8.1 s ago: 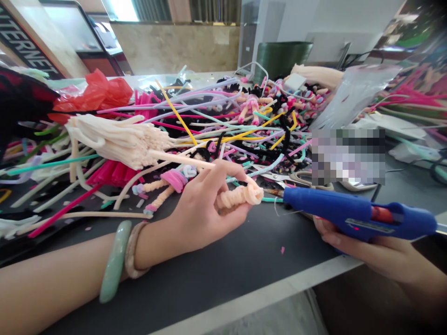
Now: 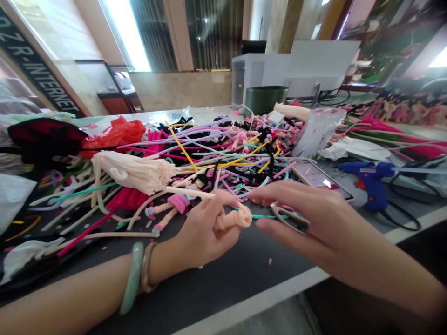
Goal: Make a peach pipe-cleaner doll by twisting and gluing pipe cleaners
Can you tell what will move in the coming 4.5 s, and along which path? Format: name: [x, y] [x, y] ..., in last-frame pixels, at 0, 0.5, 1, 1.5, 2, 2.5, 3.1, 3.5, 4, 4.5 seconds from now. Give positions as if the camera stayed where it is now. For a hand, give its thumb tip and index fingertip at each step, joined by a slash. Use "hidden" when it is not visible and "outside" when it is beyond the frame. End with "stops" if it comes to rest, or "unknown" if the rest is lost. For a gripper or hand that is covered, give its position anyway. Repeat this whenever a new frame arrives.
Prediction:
peach pipe-cleaner doll: [233, 219] [228, 218] [236, 214] [228, 206] [222, 199] [221, 200] [225, 207] [228, 211] [231, 214] [233, 216]
right hand: [263, 227]/[250, 204] [226, 224]/[220, 219] [233, 239]/[224, 245] [244, 250]/[234, 260] [244, 236]/[242, 238] [246, 220]/[248, 225] [249, 212]/[249, 218] [250, 213]/[252, 218] [251, 211]/[251, 214] [256, 209]/[253, 207]

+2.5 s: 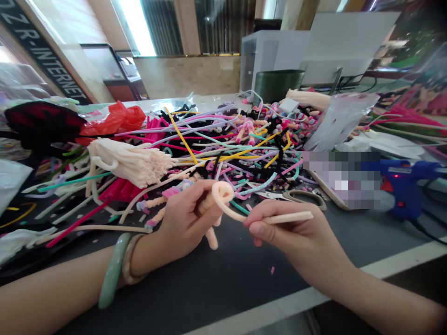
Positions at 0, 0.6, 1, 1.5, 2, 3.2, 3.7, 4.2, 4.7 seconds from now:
peach pipe-cleaner doll: [218, 198] [222, 207] [225, 212] [228, 216] [230, 219] [223, 252] [224, 236] [224, 226] [226, 219]
left hand: [220, 206]/[225, 193] [223, 213]/[230, 201] [224, 216]/[234, 206] [224, 219]/[238, 208] [224, 222]/[241, 211] [233, 242]/[225, 246] [228, 234]/[227, 246] [224, 228]/[228, 225] [227, 228]/[227, 216]
right hand: [246, 225]/[247, 232] [249, 216]/[249, 223] [252, 217]/[253, 223] [253, 215]/[252, 218] [259, 212]/[256, 211] [246, 236]/[242, 237] [248, 233]/[245, 235] [250, 226]/[246, 232] [253, 218]/[249, 219]

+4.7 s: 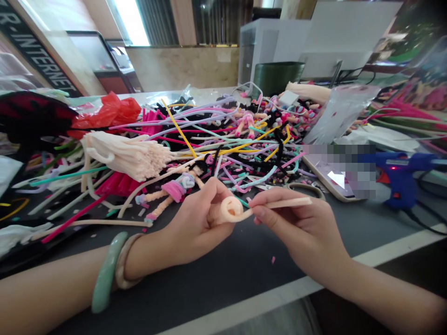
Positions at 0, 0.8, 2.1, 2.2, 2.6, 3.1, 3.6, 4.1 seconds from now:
peach pipe-cleaner doll: [227, 211] [228, 200] [227, 204] [227, 206] [228, 206] [230, 211] [232, 217] [235, 220]
left hand: [228, 220]/[228, 208] [236, 210]/[230, 204] [233, 214]/[221, 199] [233, 215]/[220, 201] [233, 217]/[224, 199] [233, 223]/[229, 200] [236, 225]/[232, 210] [235, 227]/[236, 214]
right hand: [255, 209]/[251, 210] [258, 210]/[260, 213] [257, 206]/[262, 200] [257, 206]/[263, 201] [258, 204]/[263, 199] [256, 204]/[264, 192] [256, 207]/[275, 181] [254, 207]/[277, 177]

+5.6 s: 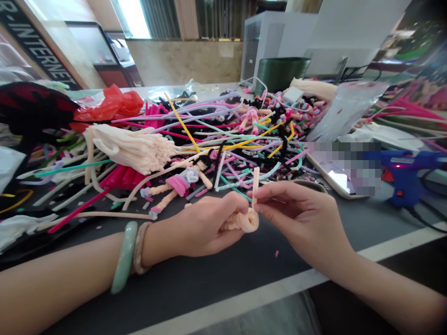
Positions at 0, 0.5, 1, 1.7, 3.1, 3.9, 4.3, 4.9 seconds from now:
right hand: [258, 207]/[255, 198] [259, 206]/[255, 201] [258, 208]/[255, 203] [260, 209]/[253, 207] [260, 208]/[254, 206] [258, 209]/[262, 207] [258, 209]/[260, 208] [257, 208]/[257, 202]

